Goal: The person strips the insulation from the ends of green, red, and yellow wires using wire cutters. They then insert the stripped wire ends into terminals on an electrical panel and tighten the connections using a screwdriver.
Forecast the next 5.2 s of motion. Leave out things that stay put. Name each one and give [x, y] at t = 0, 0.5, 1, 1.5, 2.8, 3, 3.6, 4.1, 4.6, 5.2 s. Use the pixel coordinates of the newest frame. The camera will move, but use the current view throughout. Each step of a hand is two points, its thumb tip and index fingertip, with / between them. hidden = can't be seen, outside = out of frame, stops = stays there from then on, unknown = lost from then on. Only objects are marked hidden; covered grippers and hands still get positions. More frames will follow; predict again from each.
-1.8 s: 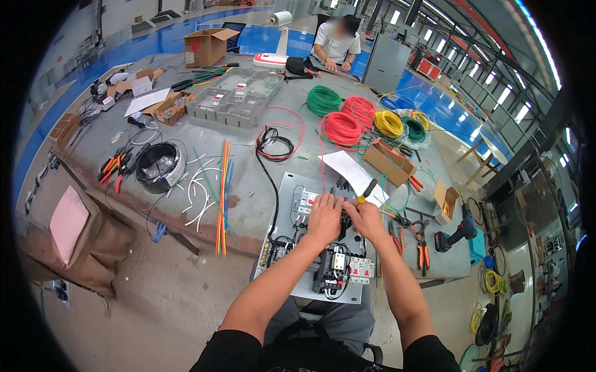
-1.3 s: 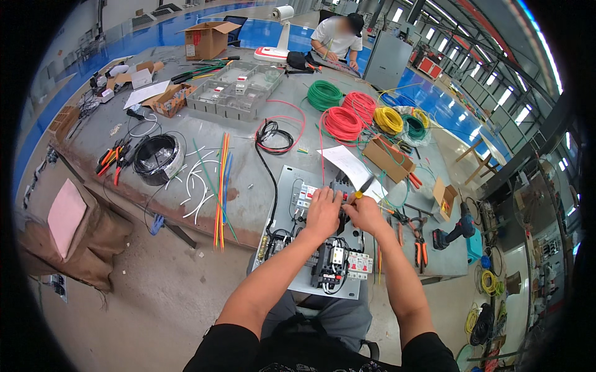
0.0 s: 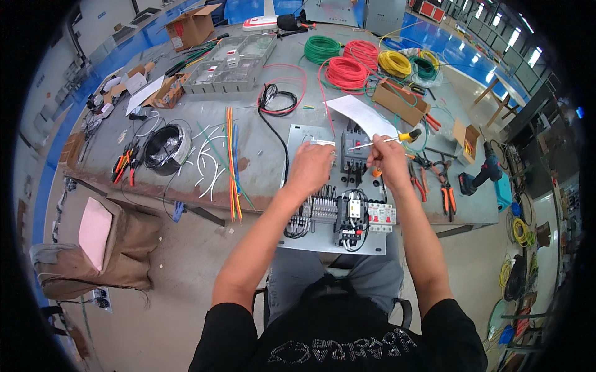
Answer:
yellow and black T-handle wrench: [402, 138] [400, 141] [375, 143] [380, 143] [380, 148] [374, 144] [372, 147] [369, 150] [367, 142] [368, 147]
left hand: [330, 157]/[331, 149] [247, 150]/[245, 149] [270, 146]/[263, 134] [367, 164]/[366, 154] [364, 167]/[361, 161] [363, 169]/[363, 157] [362, 157]/[362, 153] [365, 156]/[361, 152] [365, 157]/[356, 154] [367, 159]/[356, 156]
right hand: [377, 137]/[377, 149] [378, 150]/[382, 157] [364, 157]/[372, 160] [364, 158]/[370, 162] [381, 124]/[366, 125] [371, 119]/[365, 125] [351, 147]/[347, 139] [350, 122]/[361, 129] [369, 117]/[382, 128] [361, 125]/[372, 129]

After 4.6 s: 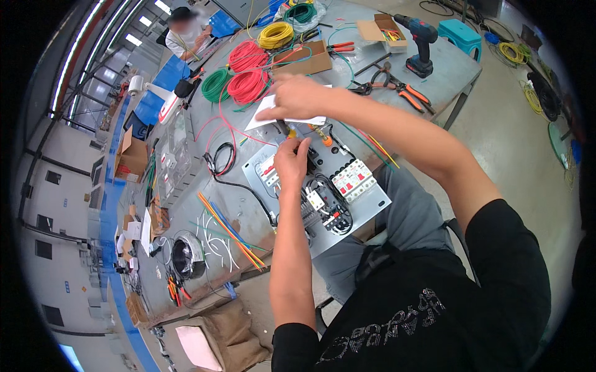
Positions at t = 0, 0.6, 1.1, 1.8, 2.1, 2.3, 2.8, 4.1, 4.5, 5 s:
yellow and black T-handle wrench: [291, 133] [294, 136] [289, 132] [285, 133] [286, 128] [287, 129] [291, 123] [310, 117] [313, 111] [318, 120]
left hand: [306, 141]/[299, 144] [309, 140]/[300, 147] [311, 141]/[302, 150] [310, 139]/[300, 147] [305, 143]/[301, 143] [306, 144]/[302, 142] [314, 155]/[292, 132] [315, 149]/[295, 125] stops
right hand: [261, 124]/[286, 113] [262, 136]/[281, 123] [280, 119]/[296, 111] [291, 111]/[295, 113] [290, 146]/[307, 136] [285, 142]/[300, 134] [294, 138]/[300, 133] [307, 139]/[312, 135] [302, 134]/[319, 130] [311, 140]/[318, 136]

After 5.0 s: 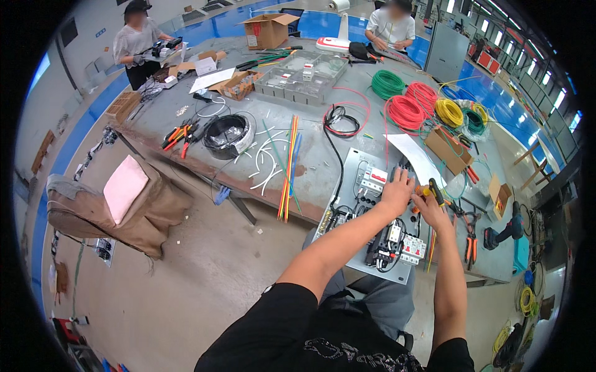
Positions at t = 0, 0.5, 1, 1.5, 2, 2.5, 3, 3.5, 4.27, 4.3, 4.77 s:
yellow and black T-handle wrench: [427, 193] [422, 183] [418, 178] [414, 180] [458, 192] [465, 206] [465, 225] stops
left hand: [403, 203]/[411, 177] [398, 204]/[409, 179] [397, 204]/[409, 180] [400, 203]/[409, 185] [409, 202]/[411, 195] [332, 162]/[330, 156] [314, 160]/[312, 153] [442, 317]/[461, 308] [428, 368]/[454, 361] [422, 355]/[443, 347] [301, 241]/[304, 243]
right hand: [414, 196]/[417, 199] [410, 184]/[412, 195] [408, 186]/[411, 192] [408, 188]/[407, 189] [436, 188]/[427, 192] [451, 207]/[444, 215] [456, 238]/[455, 247] [455, 241]/[460, 246] [416, 284]/[406, 288] [413, 284]/[403, 288] [406, 273]/[394, 276]

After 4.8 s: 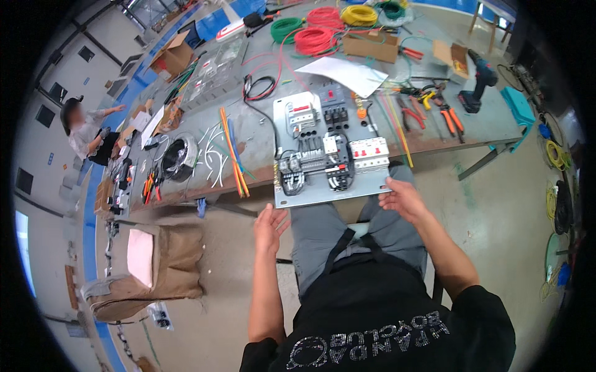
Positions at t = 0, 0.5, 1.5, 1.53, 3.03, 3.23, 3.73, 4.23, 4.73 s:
metal electrical panel with breakers: [328, 149] [334, 161] [336, 174] [336, 174] [337, 164] [338, 158] stops
short red wire: [391, 123] [391, 123] [391, 123] [391, 123] [394, 127] [397, 128] [408, 135] [413, 141] [378, 125]
left hand: [269, 205]/[277, 206] [273, 215]/[280, 215] [287, 237]/[292, 241] [287, 237]/[293, 241] [291, 237]/[289, 235] [286, 231]/[283, 228] [327, 192]/[331, 183] [371, 191]/[374, 176] [355, 183]/[357, 179]
right hand: [387, 178]/[380, 187] [395, 187]/[390, 198] [401, 222]/[402, 237] [400, 222]/[403, 237] [399, 139]/[408, 139] [404, 140]/[412, 143] [425, 179]/[426, 187] [355, 218]/[357, 222] [358, 195]/[358, 195]

